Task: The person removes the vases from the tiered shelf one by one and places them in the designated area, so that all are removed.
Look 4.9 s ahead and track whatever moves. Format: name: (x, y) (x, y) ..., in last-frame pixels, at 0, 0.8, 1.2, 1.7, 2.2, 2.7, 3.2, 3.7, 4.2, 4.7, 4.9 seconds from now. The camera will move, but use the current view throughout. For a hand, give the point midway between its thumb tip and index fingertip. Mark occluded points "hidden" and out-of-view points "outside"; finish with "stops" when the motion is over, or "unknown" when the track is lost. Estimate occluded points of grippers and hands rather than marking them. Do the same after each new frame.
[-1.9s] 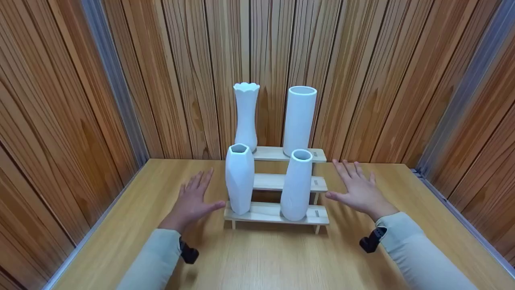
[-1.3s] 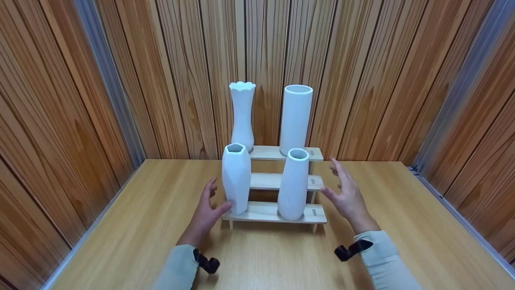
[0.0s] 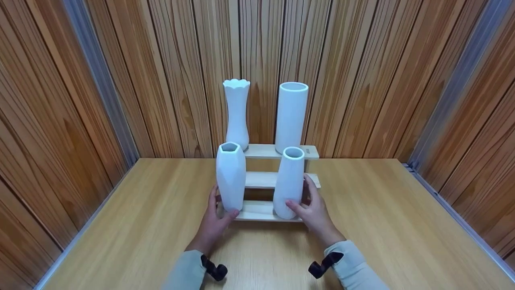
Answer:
white tapered vase with round mouth: (289, 184) (289, 183) (289, 184) (290, 184) (293, 185) (300, 185) (310, 186) (320, 187) (331, 186) (338, 185) (339, 186)
right hand: (299, 186) (295, 184) (294, 184) (294, 184) (298, 185) (305, 185) (316, 186) (326, 187) (336, 186) (345, 185) (346, 186)

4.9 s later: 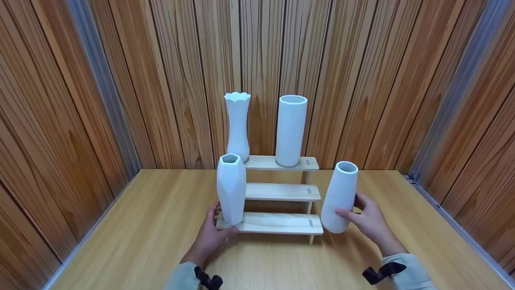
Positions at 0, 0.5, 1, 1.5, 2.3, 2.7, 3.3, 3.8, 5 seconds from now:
white tapered vase with round mouth: (340, 198) (343, 200) (345, 200) (344, 199) (344, 198) (342, 193) (342, 189) (341, 186) (340, 181)
right hand: (347, 198) (349, 199) (351, 199) (350, 198) (351, 197) (351, 194) (348, 190) (349, 185) (350, 180)

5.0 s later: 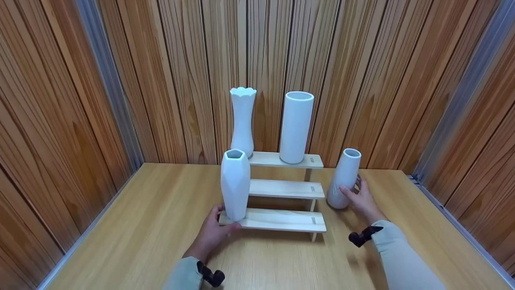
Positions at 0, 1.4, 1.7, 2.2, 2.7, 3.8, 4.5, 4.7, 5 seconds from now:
right hand: (354, 179) (327, 185) (313, 186) (296, 186) (279, 187) (254, 182) (243, 181) stops

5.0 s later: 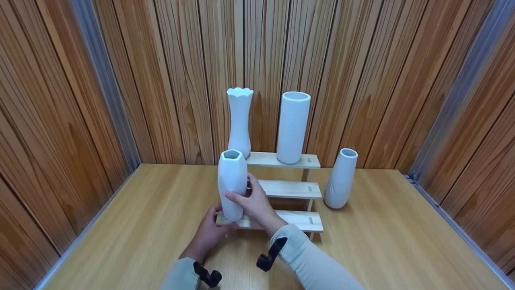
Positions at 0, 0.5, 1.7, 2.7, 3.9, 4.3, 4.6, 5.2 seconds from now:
white faceted vase: (233, 185) (233, 185) (235, 188) (262, 195) (306, 200) (317, 200) (329, 200) (344, 199)
right hand: (239, 180) (239, 180) (242, 182) (268, 191) (311, 196) (323, 195) (335, 195) (350, 194)

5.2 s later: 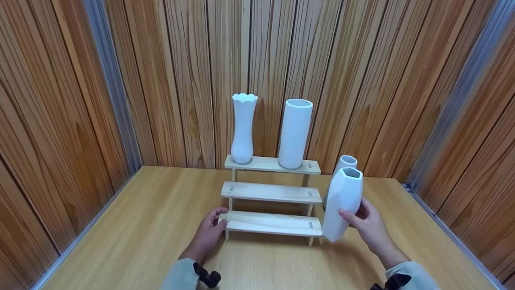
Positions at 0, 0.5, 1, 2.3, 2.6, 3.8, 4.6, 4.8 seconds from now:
white faceted vase: (343, 205) (351, 203) (358, 203) hidden (371, 199) (374, 190) (378, 188) (379, 188)
right hand: (349, 200) (359, 199) (366, 199) unknown

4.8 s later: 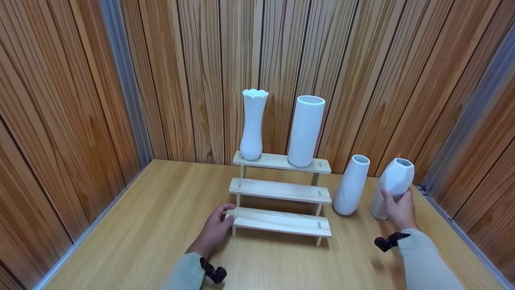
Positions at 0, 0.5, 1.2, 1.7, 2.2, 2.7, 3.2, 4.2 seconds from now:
right hand: (399, 187) (398, 200) (393, 194) (393, 194) (395, 195) (396, 196) (387, 189) (356, 165)

